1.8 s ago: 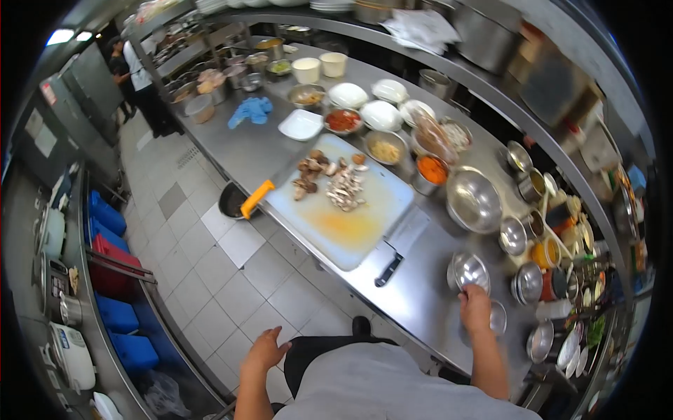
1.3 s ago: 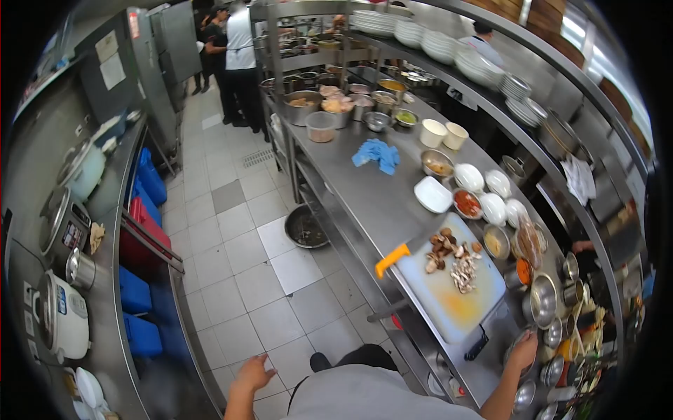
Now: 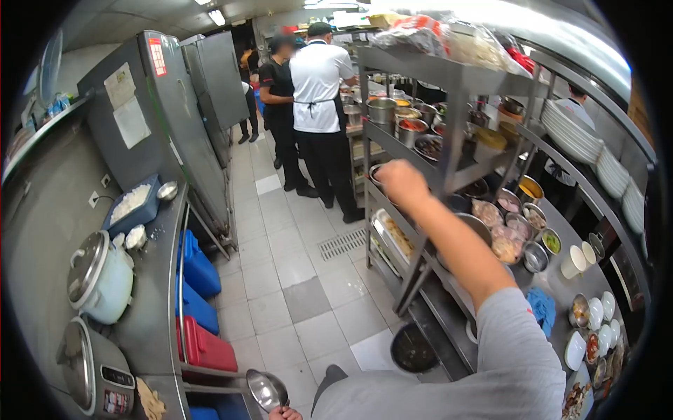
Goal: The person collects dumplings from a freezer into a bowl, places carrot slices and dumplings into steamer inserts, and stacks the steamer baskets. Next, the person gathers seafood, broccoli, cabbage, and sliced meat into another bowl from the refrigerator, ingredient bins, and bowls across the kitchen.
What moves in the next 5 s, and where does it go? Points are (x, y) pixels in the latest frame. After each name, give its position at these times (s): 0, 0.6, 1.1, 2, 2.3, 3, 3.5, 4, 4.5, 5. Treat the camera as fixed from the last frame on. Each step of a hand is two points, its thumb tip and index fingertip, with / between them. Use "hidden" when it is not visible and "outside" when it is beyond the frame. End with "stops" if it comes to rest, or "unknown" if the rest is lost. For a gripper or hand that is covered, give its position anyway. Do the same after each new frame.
steel mixing bowl: (267, 391) (257, 233) (289, 172) (267, 168) (259, 173) (255, 174) (246, 141) (227, 132) (223, 125) (224, 123)
dark mushroom slices: hidden hidden hidden (258, 170) (257, 174) (254, 181) (246, 144) (227, 135) (222, 128) (224, 126)
left hand: (280, 403)/(282, 410) (257, 250)/(255, 252) (281, 181)/(282, 184) (255, 175)/(258, 178) (247, 181)/(249, 184) (245, 181)/(246, 183) (239, 146)/(241, 150) (197, 132)/(197, 134) (184, 99)/(179, 98) (186, 86)/(179, 87)
right hand: (384, 177)/(381, 175) (407, 124)/(416, 131) (336, 123)/(337, 126) (263, 168)/(261, 165) (249, 177)/(250, 174) (371, 116)/(377, 107) (252, 145)/(251, 139) (232, 135)/(232, 131) (227, 128)/(227, 124) (227, 127)/(228, 123)

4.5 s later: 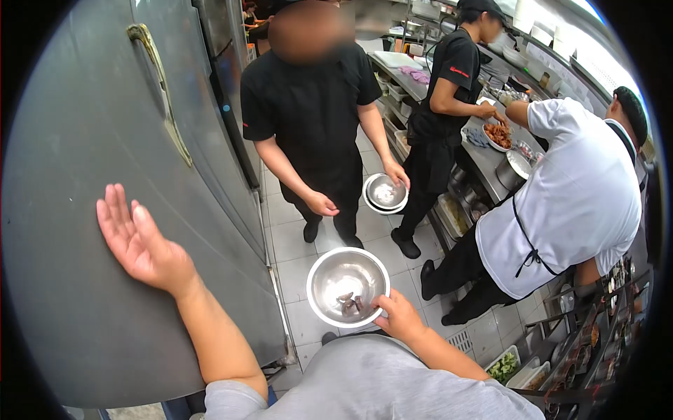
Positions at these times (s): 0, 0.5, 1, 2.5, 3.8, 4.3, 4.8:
steel mixing bowl: (348, 287) (347, 268) (316, 211) (264, 134) (267, 139) (268, 138) (255, 145)
dark mushroom slices: (350, 303) (349, 283) (321, 223) (271, 133) (273, 140) (273, 138) (260, 143)
gray refrigerator door: (131, 215) (131, 215) (131, 215) (171, 167) (217, 270) stops
left hand: (135, 207)/(106, 195) (160, 64)/(129, 70) (186, 90)/(163, 80) (227, 64)/(213, 67) (245, 228)/(236, 237) (213, 244)/(205, 256) (197, 269)/(196, 270)
right hand: (373, 315)/(374, 303) (368, 300)/(371, 287) (338, 235)/(337, 222) (281, 129)/(275, 124) (285, 135)/(279, 130) (286, 131)/(279, 127) (274, 136)/(266, 133)

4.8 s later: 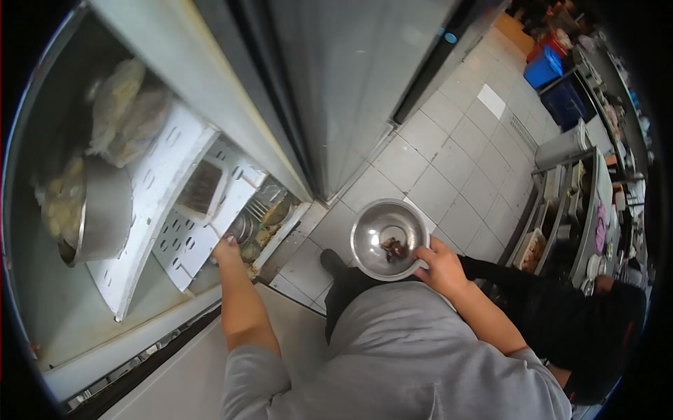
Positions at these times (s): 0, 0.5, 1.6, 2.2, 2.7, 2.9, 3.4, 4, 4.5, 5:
steel mixing bowl: (390, 239) (399, 236) (402, 240) (398, 231) (451, 202) (488, 199) (542, 203) (562, 232) (559, 245) (515, 308)
dark mushroom slices: (395, 250) (410, 249) (406, 261) (401, 251) (453, 219) (489, 213) (536, 211) (556, 230) (553, 239) (514, 297)
gray refrigerator door: (179, 383) (179, 383) (179, 383) (179, 383) (179, 383) (179, 383) (179, 383) (244, 355) (174, 245) (138, 278)
white squid pieces: hidden (390, 239) (416, 245) (392, 227) (446, 200) (487, 196) (542, 201) (563, 229) (560, 242) (517, 307)
left hand: (217, 229)/(215, 225) (380, 235)/(382, 227) (406, 239)/(406, 231) (365, 219)/(356, 202) (436, 208)/(432, 211) (476, 199)/(472, 202) (538, 192)/(537, 192) (566, 213)/(564, 216) (564, 226)/(561, 228) (532, 293)/(526, 290)
right hand: (418, 268)/(417, 254) (423, 262)/(422, 248) (425, 271)/(430, 258) (421, 266)/(426, 252) (499, 236)/(511, 216) (517, 254)/(523, 246) (375, 383)/(363, 392) (399, 324)/(391, 329) (344, 190)/(328, 188) (474, 327)/(469, 350)

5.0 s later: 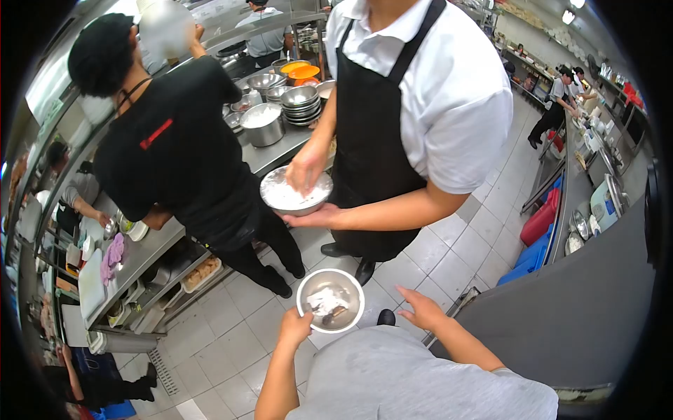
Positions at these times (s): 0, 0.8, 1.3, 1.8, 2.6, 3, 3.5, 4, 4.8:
steel mixing bowl: (330, 300) (458, 226) (456, 194) (450, 162) (442, 165) (417, 161) (375, 187) (357, 198) (349, 196)
dark mushroom slices: (334, 314) (459, 237) (455, 204) (455, 169) (449, 171) (424, 165) (379, 189) (361, 201) (352, 199)
white squid pieces: (327, 300) (458, 226) (455, 195) (450, 162) (442, 165) (416, 161) (374, 186) (357, 197) (346, 196)
left hand: (309, 311)/(310, 312) (441, 224)/(430, 220) (440, 183)/(428, 171) (433, 154)/(421, 149) (408, 162)/(397, 167) (384, 174)/(377, 178) (344, 178)/(338, 177) (336, 178)/(332, 173) (340, 182)/(335, 176)
right hand: (402, 311)/(401, 286) (472, 246)/(474, 238) (465, 215)/(469, 207) (465, 174)/(464, 166) (458, 174)/(456, 168) (436, 167)/(432, 161) (388, 189)/(386, 185) (367, 201)/(365, 198) (359, 200)/(357, 197)

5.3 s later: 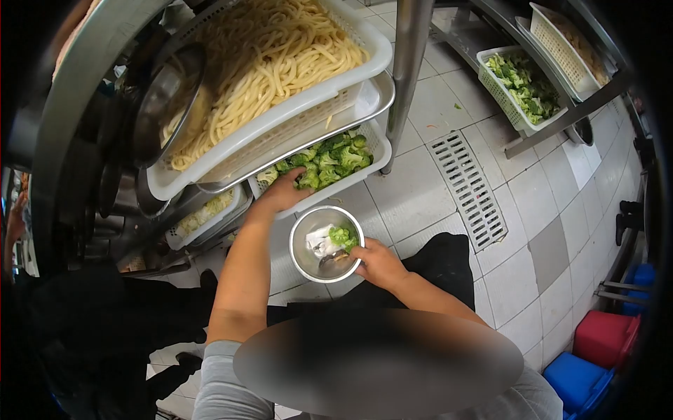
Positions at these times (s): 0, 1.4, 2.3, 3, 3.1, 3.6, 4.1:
steel mixing bowl: (327, 244) (328, 260) (340, 263) (329, 266) (328, 265) (298, 266) (269, 252)
dark mushroom slices: (333, 258) (333, 280) (344, 282) (335, 285) (333, 284) (307, 284) hidden
white squid pieces: (320, 241) (318, 256) (330, 259) (319, 260) (317, 259) (290, 260) hidden
broccoli floret: (343, 236) (340, 254) (351, 259) (339, 261) (338, 261) (310, 260) hidden
broccoli floret: hidden (316, 262) (329, 266) (319, 267) (318, 267) (290, 269) hidden
broccoli floret: hidden (333, 240) (343, 247) (332, 248) (331, 248) (300, 248) hidden
handful of chopped cabbage: hidden hidden hidden (214, 217) (215, 218) (203, 229) (269, 263)
left hand: (308, 190)/(303, 175) (297, 168)/(296, 164) (225, 198)/(218, 191) (222, 210)/(211, 200) (226, 213)/(216, 203) (196, 215)/(195, 208) (278, 267)/(258, 236)
right hand: (354, 267)/(352, 255) (357, 285)/(353, 274) (366, 288)/(363, 277) (356, 288)/(353, 278) (355, 288)/(352, 278) (327, 285)/(323, 276) (297, 272)/(290, 264)

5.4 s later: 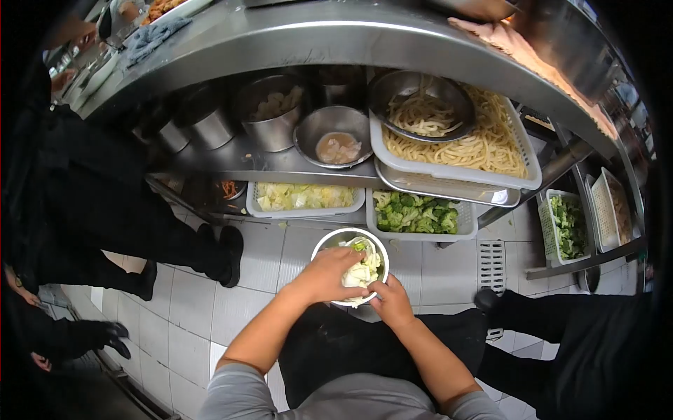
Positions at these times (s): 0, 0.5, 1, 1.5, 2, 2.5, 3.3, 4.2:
steel mixing bowl: (350, 267) (357, 260) (357, 251) (344, 232) (352, 256) (363, 263) hidden hidden
handful of chopped cabbage: (360, 269) (360, 263) (358, 254) (344, 237) (351, 261) (363, 265) hidden hidden
small pale seafood pieces: hidden hidden hidden (324, 184) (321, 228) hidden hidden hidden
left hand: (364, 289)/(363, 254) (302, 84)/(299, 77) (298, 94)/(291, 89) (329, 187)/(338, 165) (319, 229)/(329, 203) (252, 83)/(250, 74) unknown
right hand: (369, 296)/(369, 286) (379, 295)/(379, 285) (378, 284)/(381, 276) (366, 270)/(368, 259) (374, 289)/(377, 281) (387, 296)/(389, 288) unknown

